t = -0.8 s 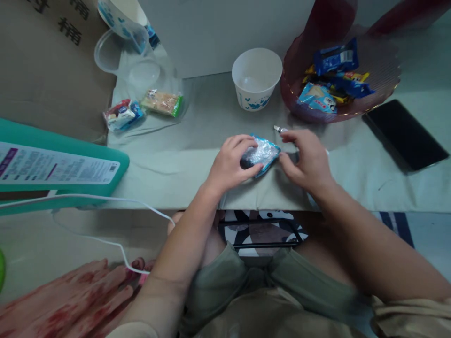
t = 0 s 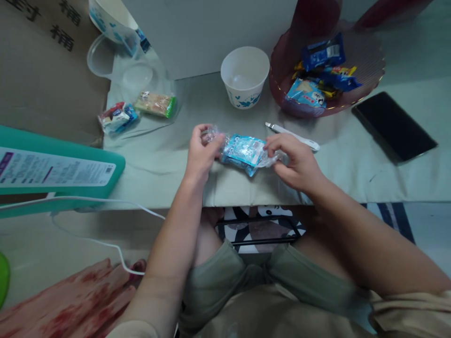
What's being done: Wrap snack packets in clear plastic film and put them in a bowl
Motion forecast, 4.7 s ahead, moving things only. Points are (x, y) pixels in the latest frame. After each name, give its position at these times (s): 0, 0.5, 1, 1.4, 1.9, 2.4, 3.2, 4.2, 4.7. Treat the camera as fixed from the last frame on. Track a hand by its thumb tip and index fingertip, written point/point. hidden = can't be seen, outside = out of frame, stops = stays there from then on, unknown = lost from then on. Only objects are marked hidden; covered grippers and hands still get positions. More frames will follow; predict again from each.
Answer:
light blue snack packets: (244, 153) (254, 153) (256, 154) (253, 154) (251, 157) (252, 162) (248, 163) (285, 119) (348, 55)
clear plastic film sheet: (243, 150) (252, 154) (257, 157) (257, 159) (257, 165) (255, 177) (252, 186) (251, 175) (262, 175)
left hand: (220, 132)/(209, 130) (205, 150)/(200, 149) (240, 158)/(242, 159) (234, 166)/(240, 160) (234, 179)/(238, 168) (243, 211)/(232, 215) (229, 158)/(229, 164) (208, 141)/(216, 145) (214, 139)/(222, 145)
right hand: (275, 163)/(268, 161) (320, 156)/(306, 156) (277, 168)/(269, 159) (281, 176)/(278, 178) (279, 190)/(273, 196) (284, 179)/(279, 178) (264, 182)/(245, 161) (300, 128)/(288, 106) (357, 47)/(331, 51)

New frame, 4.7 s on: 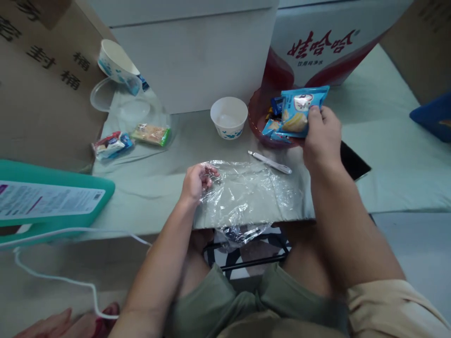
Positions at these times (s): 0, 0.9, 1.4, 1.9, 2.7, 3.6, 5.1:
light blue snack packets: (301, 111) (275, 115) stops
clear plastic film sheet: (248, 197) (237, 200) (235, 200) (234, 192) (227, 197) (230, 198) (239, 180)
left hand: (207, 168)/(214, 172) (205, 171)/(211, 172) (197, 164)/(199, 170) (183, 149)/(188, 165) (195, 158)/(197, 171) (190, 158)/(191, 172) (191, 160)/(187, 166)
right hand: (304, 109)/(290, 107) (259, 172)/(255, 168) (271, 155)/(273, 163) (270, 161)/(269, 171) (266, 174)/(268, 157) (273, 181)/(268, 170) (277, 183)/(281, 163)

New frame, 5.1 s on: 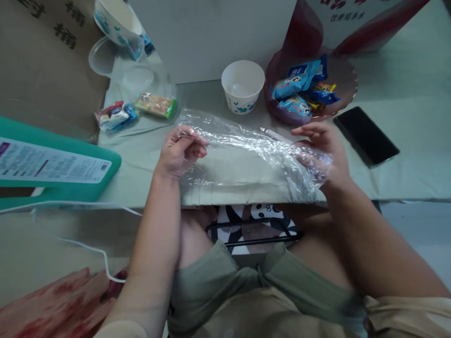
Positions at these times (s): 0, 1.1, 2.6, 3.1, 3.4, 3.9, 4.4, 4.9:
clear plastic film sheet: (250, 153) (244, 169) (240, 167) (242, 167) (240, 170) (233, 192) (256, 145) (253, 144)
left hand: (197, 130)/(193, 137) (196, 133)/(202, 143) (208, 138)/(210, 141) (217, 150)/(217, 150) (219, 143)/(212, 139) (235, 176)/(238, 161) (206, 120)/(232, 133) (239, 155)/(227, 128)
right hand: (293, 157)/(299, 136) (286, 147)/(288, 158) (277, 157)/(266, 157) (272, 191)/(273, 197) (273, 188)/(267, 188) (247, 200)/(238, 176) (257, 161)/(270, 162) (269, 152)/(281, 142)

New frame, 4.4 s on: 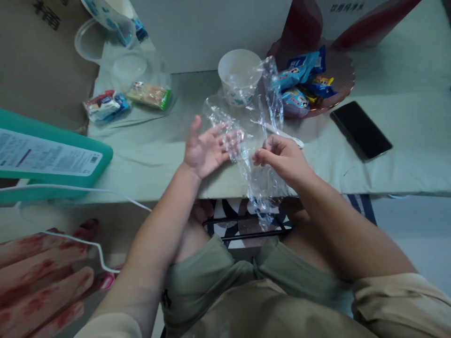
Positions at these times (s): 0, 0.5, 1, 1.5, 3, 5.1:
clear plastic film sheet: (252, 136) (250, 136) (248, 147) (258, 171) (249, 155) (245, 65)
left hand: (201, 108)/(228, 124) (235, 147)/(223, 119) (232, 151)/(236, 148) (243, 166)/(225, 169) (221, 131)/(225, 143) (249, 70)/(245, 68)
right hand: (253, 152)/(266, 154) (266, 143)/(278, 134) (265, 150)/(262, 150) (272, 146)/(278, 150) (280, 145)/(273, 152) (257, 121)/(254, 125)

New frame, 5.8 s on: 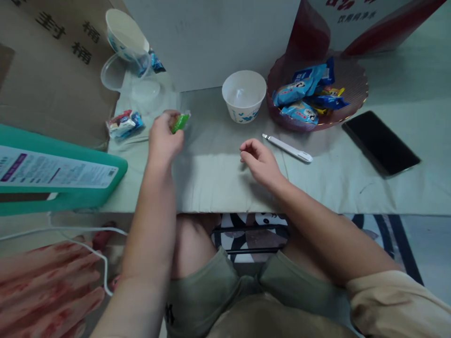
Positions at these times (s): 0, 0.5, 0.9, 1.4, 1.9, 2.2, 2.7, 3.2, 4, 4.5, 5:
white utility knife: (288, 148) (288, 148) (288, 148) (288, 148) (285, 147) (286, 150) (256, 147) (285, 165) (302, 157) stops
green-edged cracker packets: (177, 122) (236, 152) (242, 147) (244, 150) (239, 149) (233, 144) (240, 146) (229, 144) (251, 169) (249, 158) (251, 156)
clear plastic film sheet: (178, 120) (233, 148) (241, 143) (246, 147) (242, 144) (235, 138) (242, 142) (230, 139) (242, 164) (248, 156) (250, 155)
left hand: (190, 128)/(182, 116) (217, 146)/(221, 140) (240, 153)/(232, 127) (238, 154)/(238, 150) (240, 158)/(235, 147) (238, 151)/(226, 144) (246, 155)/(232, 150) (229, 153)/(217, 134) (217, 158)/(214, 165) (202, 147)/(196, 151) (220, 156)/(218, 154)
right hand: (240, 154)/(241, 153) (242, 163)/(247, 148) (249, 164)/(250, 144) (242, 167)/(245, 140) (284, 156)/(284, 138) (291, 158)/(289, 159) (264, 157)/(263, 166) (293, 171)/(293, 176) (277, 169)/(262, 165) (298, 156)/(288, 145) (280, 159)/(277, 154)

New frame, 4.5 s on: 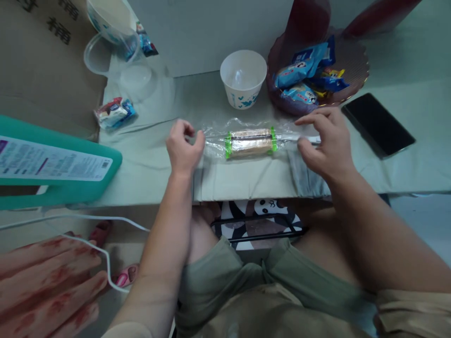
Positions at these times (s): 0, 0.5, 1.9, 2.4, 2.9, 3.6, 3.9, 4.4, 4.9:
green-edged cracker packets: (251, 143) (251, 142) (248, 149) (268, 139) (386, 39) (320, 87) stops
clear plastic film sheet: (249, 140) (251, 140) (247, 166) (247, 153) (248, 153) (248, 152) (237, 146) (225, 151) (252, 150)
left hand: (201, 134)/(195, 138) (219, 143)/(218, 141) (225, 144)/(219, 148) (209, 126)/(204, 130) (211, 121)/(207, 126) (214, 118)/(211, 126) (199, 128)/(190, 123) (180, 137)/(178, 130) (229, 184)/(235, 166)
right hand: (300, 138)/(289, 128) (281, 144)/(278, 139) (256, 159)/(245, 140) (256, 158)/(252, 134) (333, 86)/(337, 58) (313, 112)/(312, 95) (256, 192)/(247, 180) (267, 172)/(265, 174) (298, 135)/(306, 118)

